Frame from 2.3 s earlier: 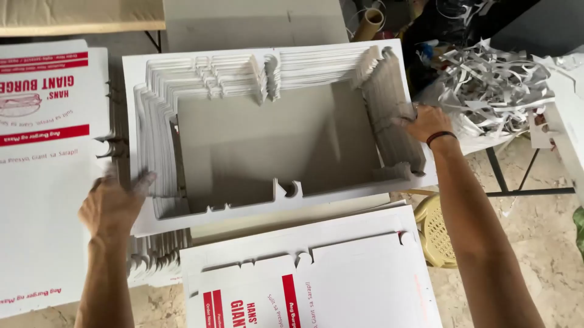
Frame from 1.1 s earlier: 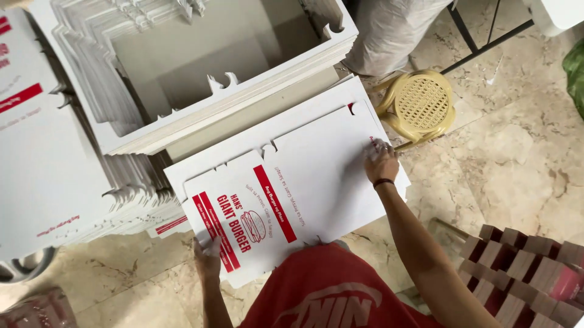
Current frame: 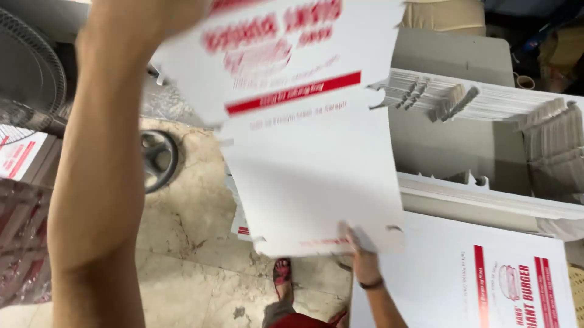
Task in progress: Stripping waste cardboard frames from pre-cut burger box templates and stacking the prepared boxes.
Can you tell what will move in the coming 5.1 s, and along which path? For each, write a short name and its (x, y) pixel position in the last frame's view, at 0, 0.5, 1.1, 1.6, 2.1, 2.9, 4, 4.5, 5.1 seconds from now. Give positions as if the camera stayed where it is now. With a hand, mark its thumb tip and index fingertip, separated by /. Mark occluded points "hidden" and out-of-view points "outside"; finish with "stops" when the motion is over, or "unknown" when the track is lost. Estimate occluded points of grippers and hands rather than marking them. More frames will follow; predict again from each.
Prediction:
red-printed white burger box template: (301, 123) (288, 123) (353, 178) stops
red-printed white burger box template: (465, 278) (465, 278) (465, 278) (475, 286) (494, 288) (485, 286) (485, 285) (522, 298) (505, 299)
white cardboard waste frame: (465, 278) (465, 278) (465, 278) (472, 285) (483, 285) (477, 282) (467, 281) (478, 285) (453, 286)
left hand: (215, 37)/(211, 26) (224, 230)/(206, 209) (246, 275)/(242, 260) (350, 305)/(344, 292) (369, 309)/(365, 301) (360, 302)/(346, 294) (444, 323)/outside (435, 327)/(428, 321) (353, 319)/(350, 311)
right hand: (353, 248)/(348, 230) (298, 191)/(298, 190) (272, 204)/(269, 203) outside outside outside outside outside outside

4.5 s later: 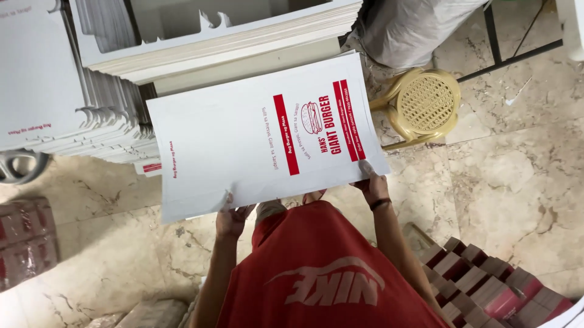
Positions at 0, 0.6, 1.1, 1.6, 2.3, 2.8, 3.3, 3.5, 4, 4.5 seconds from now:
red-printed white burger box template: (266, 138) (263, 145) (267, 153) (272, 144) (269, 136) (266, 142) (266, 137) (268, 139) (272, 140) (258, 149)
white cardboard waste frame: (266, 138) (264, 146) (267, 155) (264, 148) (264, 154) (267, 162) (268, 155) (269, 160) (277, 155) (264, 153)
left hand: (229, 191)/(236, 187) (182, 211)/(181, 206) (227, 223)/(210, 232) (357, 165)/(330, 131) (326, 115)/(318, 85) (326, 140)/(338, 111) (328, 141)/(345, 119) (322, 147)/(337, 118) (328, 154)/(338, 121) (299, 177)/(320, 158)
right hand: (364, 161)/(359, 163) (368, 187)/(363, 176) (376, 178)/(369, 172) (367, 183)/(365, 198) (382, 171)/(377, 176) (358, 123)/(367, 134) (370, 78)/(367, 87) (340, 90)/(354, 94) (331, 102)/(338, 91) (404, 207)/(405, 202)

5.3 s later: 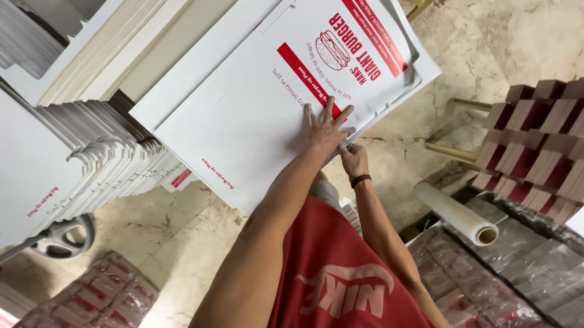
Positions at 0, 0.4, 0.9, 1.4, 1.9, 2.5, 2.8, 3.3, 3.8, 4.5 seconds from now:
red-printed white burger box template: (292, 96) (289, 88) (291, 89) (290, 94) (290, 95) (290, 98) (287, 97) (281, 103) (284, 110) (286, 102)
white cardboard waste frame: (292, 96) (289, 88) (290, 89) (295, 94) (296, 97) (295, 99) (287, 98) (276, 108) (277, 116) (281, 112)
left hand: (343, 139)/(353, 120) (312, 136)/(341, 112) (314, 137)/(340, 112) (318, 124)/(340, 93) (305, 139)/(332, 106) (313, 144)/(323, 116) (255, 191)/(261, 161) (244, 202)/(254, 166) (237, 191)/(256, 162) (232, 184)/(255, 163)
right hand: (340, 144)/(340, 153) (339, 141)/(336, 141) (333, 138)/(337, 139) (327, 135)/(336, 158) (325, 138)/(334, 157) (330, 143)/(337, 153) (338, 149)/(336, 147) (246, 214)/(248, 214) (245, 213)/(250, 224) (238, 210)/(236, 213)

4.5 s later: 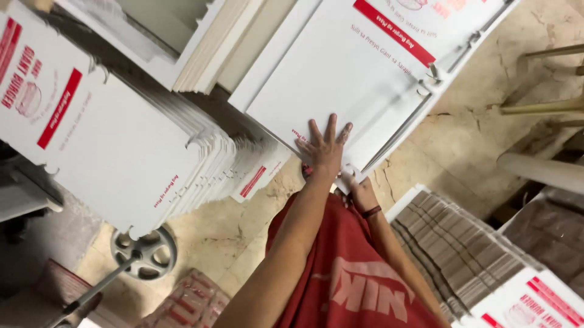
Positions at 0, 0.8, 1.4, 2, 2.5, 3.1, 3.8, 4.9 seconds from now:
red-printed white burger box template: (370, 64) (377, 83) (381, 74) (484, 142) (479, 126) (452, 82) (367, 68) (352, 58)
white cardboard waste frame: (374, 66) (382, 85) (384, 73) (486, 144) (474, 141) (448, 58) (368, 70) (352, 58)
left hand: (330, 152)/(351, 126) (314, 154)/(325, 109) (303, 110)/(286, 84) (369, 77)/(320, 36) (305, 51)/(304, 41) (277, 148)/(268, 144) (303, 148)/(291, 151) outside
right hand: (343, 174)/(339, 180) (321, 191)/(330, 183) (378, 160)/(381, 161) outside outside outside outside outside

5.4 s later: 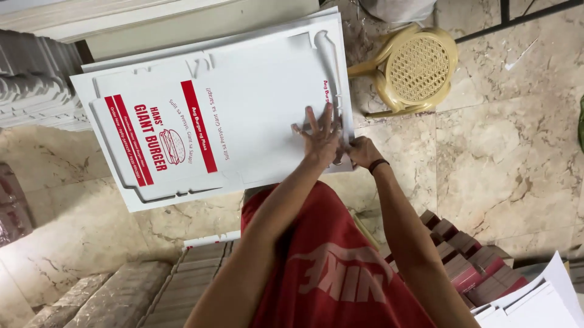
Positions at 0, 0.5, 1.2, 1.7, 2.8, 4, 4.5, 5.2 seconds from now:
red-printed white burger box template: (224, 118) (233, 124) (243, 118) (241, 120) (238, 121) (242, 128) stops
white cardboard waste frame: (224, 118) (233, 123) (244, 117) (241, 121) (240, 122) (243, 133) (245, 138) (200, 108)
left hand: (329, 147)/(338, 124) (321, 159)/(342, 130) (251, 173)/(254, 140) (235, 175)/(246, 140) (228, 167)/(239, 141) (140, 188)/(131, 189) (133, 189)/(129, 189) outside
right hand: (336, 149)/(345, 163) (346, 164)/(339, 169) (352, 164)/(350, 171) (249, 180)/(247, 185) (250, 178)/(243, 187) (353, 139)/(358, 130) (353, 141)/(364, 134) (390, 61)/(385, 59)

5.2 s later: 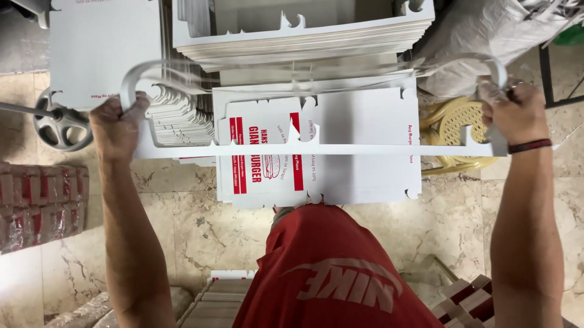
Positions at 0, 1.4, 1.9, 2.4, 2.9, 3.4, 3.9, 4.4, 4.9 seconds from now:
red-printed white burger box template: (319, 150) (319, 150) (319, 150) (319, 150) (319, 150) (318, 150) (300, 181) (201, 193) (58, 106)
white cardboard waste frame: (315, 114) outside outside outside outside stops
left hand: (144, 101)/(145, 103) outside (182, 3)/(176, 10) (210, 37)/(209, 14) (211, 80)/(182, 54) (242, 147)/(221, 143) (205, 185)/(206, 175) (113, 232)/(118, 232) outside

